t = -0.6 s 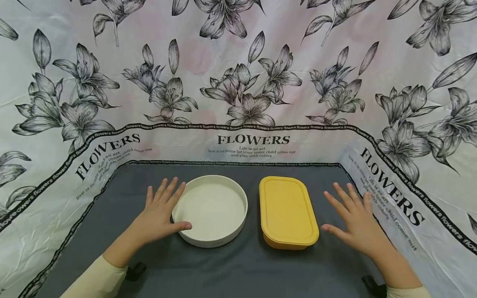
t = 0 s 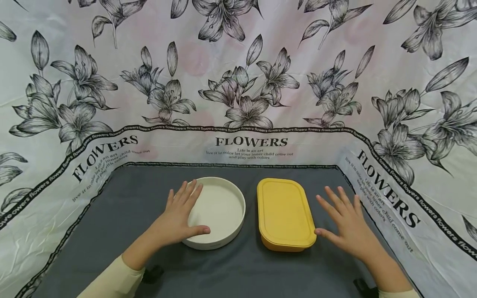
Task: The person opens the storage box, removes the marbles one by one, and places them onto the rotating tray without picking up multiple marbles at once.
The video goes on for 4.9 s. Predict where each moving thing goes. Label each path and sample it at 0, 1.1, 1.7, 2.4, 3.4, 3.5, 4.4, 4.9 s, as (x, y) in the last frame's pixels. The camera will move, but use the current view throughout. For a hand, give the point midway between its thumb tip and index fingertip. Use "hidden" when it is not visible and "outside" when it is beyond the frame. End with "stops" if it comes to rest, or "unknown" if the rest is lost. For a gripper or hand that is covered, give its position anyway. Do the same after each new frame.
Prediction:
right hand: (318, 213) (312, 220) (308, 221) (300, 227) (285, 238) stops

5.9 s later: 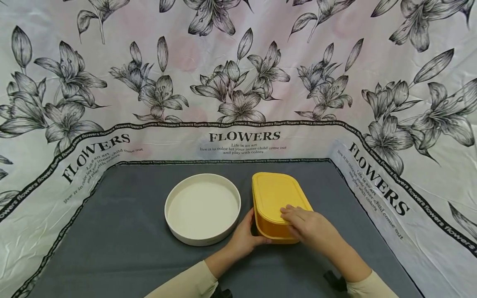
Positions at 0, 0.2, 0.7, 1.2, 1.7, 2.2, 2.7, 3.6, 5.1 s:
yellow storage box lid: (282, 199) (282, 195) (287, 184) (296, 178) (304, 172) (319, 176) (327, 185) (340, 199) (333, 210)
right hand: (287, 219) (290, 211) (302, 196) (314, 191) (328, 184) (341, 184) (350, 190) (363, 212) (355, 231)

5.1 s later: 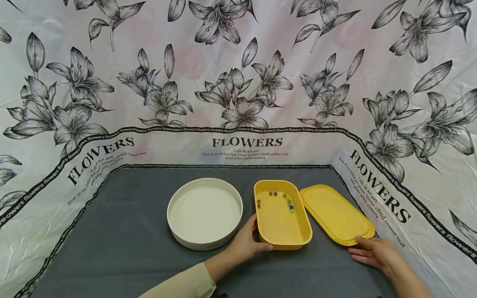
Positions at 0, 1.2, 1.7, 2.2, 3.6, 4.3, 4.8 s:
left hand: (271, 227) (265, 224) (258, 219) (237, 214) (177, 212) (177, 217) (178, 218)
right hand: (357, 237) (348, 215) (333, 206) (318, 198) (272, 196) (266, 201) (264, 204)

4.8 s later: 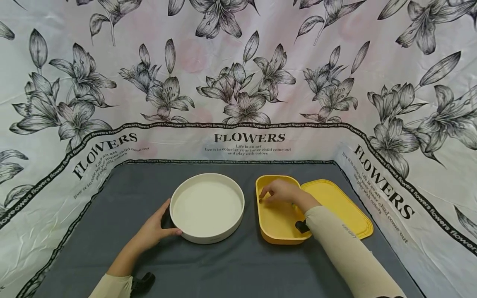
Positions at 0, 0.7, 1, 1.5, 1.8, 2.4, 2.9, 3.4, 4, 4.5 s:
red glass marble: (261, 201) (261, 201) (262, 199) (261, 187) (254, 184) (236, 182) (220, 183) (201, 188) (193, 214) (193, 214)
right hand: (266, 200) (264, 202) (265, 198) (264, 186) (257, 184) (242, 182) (228, 182) (214, 186) (217, 184) (250, 179)

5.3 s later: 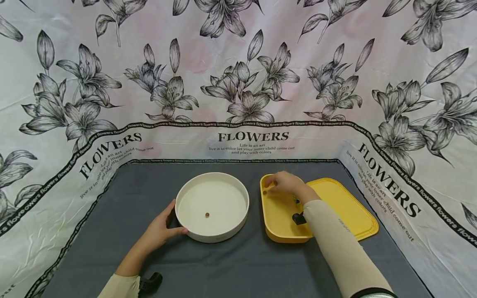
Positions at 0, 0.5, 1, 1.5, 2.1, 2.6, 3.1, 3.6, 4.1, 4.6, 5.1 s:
brownish glass marble: (265, 192) (266, 193) (266, 192) (265, 184) (261, 180) (249, 178) (236, 177) (224, 180) (214, 184) (203, 230) (203, 230)
right hand: (270, 189) (268, 194) (268, 192) (269, 185) (263, 179) (252, 178) (240, 177) (228, 179) (218, 184) (217, 189) (227, 182)

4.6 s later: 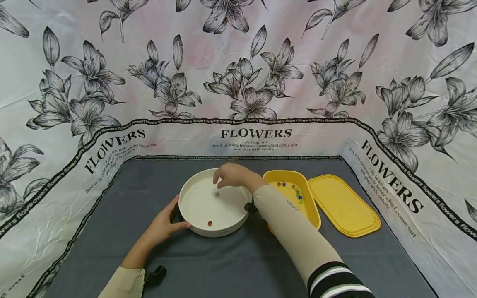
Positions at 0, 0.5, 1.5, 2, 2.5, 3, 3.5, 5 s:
brownish glass marble: (279, 184) (279, 184) (279, 184) (279, 184) (279, 184) (279, 184) (280, 185) (273, 173)
right hand: (220, 186) (230, 179) (273, 175) (280, 179) (281, 181) (280, 182) (283, 184) (274, 173)

